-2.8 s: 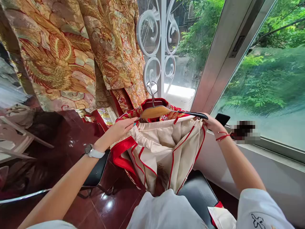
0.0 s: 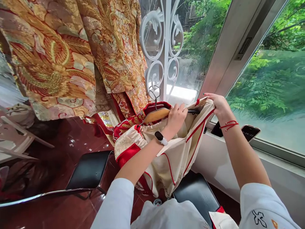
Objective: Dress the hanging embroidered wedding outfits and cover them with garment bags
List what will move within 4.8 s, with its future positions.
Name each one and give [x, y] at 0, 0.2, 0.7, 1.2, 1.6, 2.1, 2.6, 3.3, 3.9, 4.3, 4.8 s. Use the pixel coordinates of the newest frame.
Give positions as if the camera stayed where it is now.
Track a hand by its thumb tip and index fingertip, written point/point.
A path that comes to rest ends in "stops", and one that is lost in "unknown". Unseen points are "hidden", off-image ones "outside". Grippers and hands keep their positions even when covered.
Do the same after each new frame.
cream embroidered skirt with red trim: [164, 151] [164, 149] [153, 154] [156, 156] [155, 156] [154, 154] [160, 149] [161, 149] [157, 150] stops
left hand: [183, 113]/[184, 114] [183, 114]/[185, 114] [178, 116]/[178, 116] [178, 118]/[180, 114] [169, 129]/[175, 123] [152, 189]/[160, 186] [160, 178]/[159, 168] [159, 177]/[162, 176] [156, 173]/[159, 172] [157, 166]/[157, 159] [155, 155]/[158, 150]

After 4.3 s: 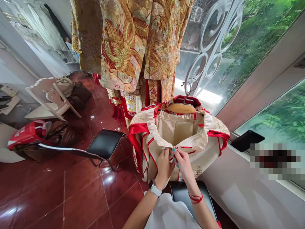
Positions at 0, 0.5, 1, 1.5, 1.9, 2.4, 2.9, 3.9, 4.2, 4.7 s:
cream embroidered skirt with red trim: [175, 141] [177, 142] [176, 141] [174, 143] [172, 141] [169, 146] [170, 145] [162, 151] [162, 150] [170, 143]
left hand: [170, 156]/[171, 150] [171, 145]/[174, 142] [173, 149]/[176, 147] [153, 107]/[149, 114] [151, 103]/[152, 112] [153, 118]/[155, 113] unknown
right hand: [172, 149]/[175, 157] [176, 130]/[178, 136] [181, 133]/[180, 141] [208, 119]/[211, 123] [211, 117]/[215, 123] [191, 122]/[191, 120] [149, 122]/[154, 127] [152, 114]/[154, 120] [152, 118]/[149, 121] [179, 145]/[178, 141]

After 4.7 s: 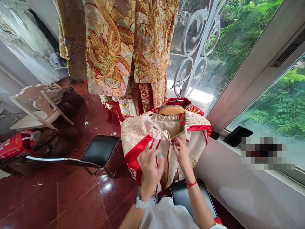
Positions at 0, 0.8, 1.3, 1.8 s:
left hand: [155, 154]/[156, 150] [167, 155]/[166, 148] unknown
right hand: [173, 146]/[171, 142] [174, 149]/[171, 149] [172, 148]/[169, 149] [172, 150]/[170, 151]

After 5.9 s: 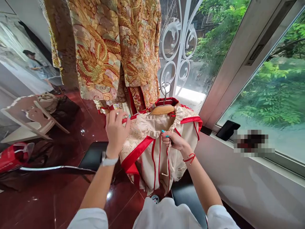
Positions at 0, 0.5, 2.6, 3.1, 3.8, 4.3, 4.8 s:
cream embroidered skirt with red trim: [160, 149] [161, 144] [158, 145] [159, 143] stops
right hand: [160, 133]/[168, 139] [161, 142]/[167, 147] [172, 146]/[172, 154] [154, 122]/[158, 125] [168, 130]/[167, 130] [158, 132]/[154, 127] [165, 128]/[160, 130]

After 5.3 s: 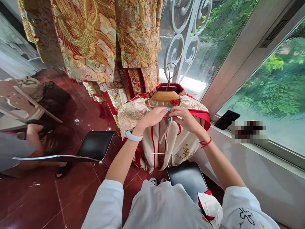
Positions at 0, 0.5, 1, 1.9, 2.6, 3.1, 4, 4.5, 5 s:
left hand: [168, 109]/[169, 116] [128, 105]/[129, 102] [84, 142]/[71, 139] [163, 121]/[162, 121] [152, 120]/[152, 119] [164, 114]/[171, 108] [157, 114]/[162, 115] [161, 117]/[159, 120] [157, 122]/[157, 124]
right hand: [170, 117]/[167, 121] [178, 119]/[173, 125] [188, 115]/[182, 117] [174, 121]/[174, 121] [181, 119]/[178, 119] [166, 110]/[164, 115] [181, 109]/[177, 111] [183, 110]/[185, 116] [189, 117]/[194, 120]

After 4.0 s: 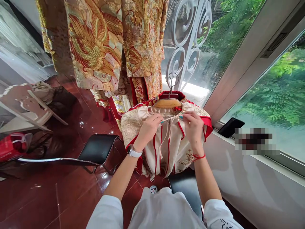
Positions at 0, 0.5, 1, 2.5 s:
cream embroidered skirt with red trim: [165, 139] [164, 139] [165, 141] [156, 139]
left hand: [159, 121]/[164, 122] [162, 125]/[161, 127] [159, 129]/[159, 131] [120, 113]/[121, 108]
right hand: [183, 116]/[178, 119] [185, 118]/[186, 123] [191, 125]/[196, 128] [202, 127]/[200, 121]

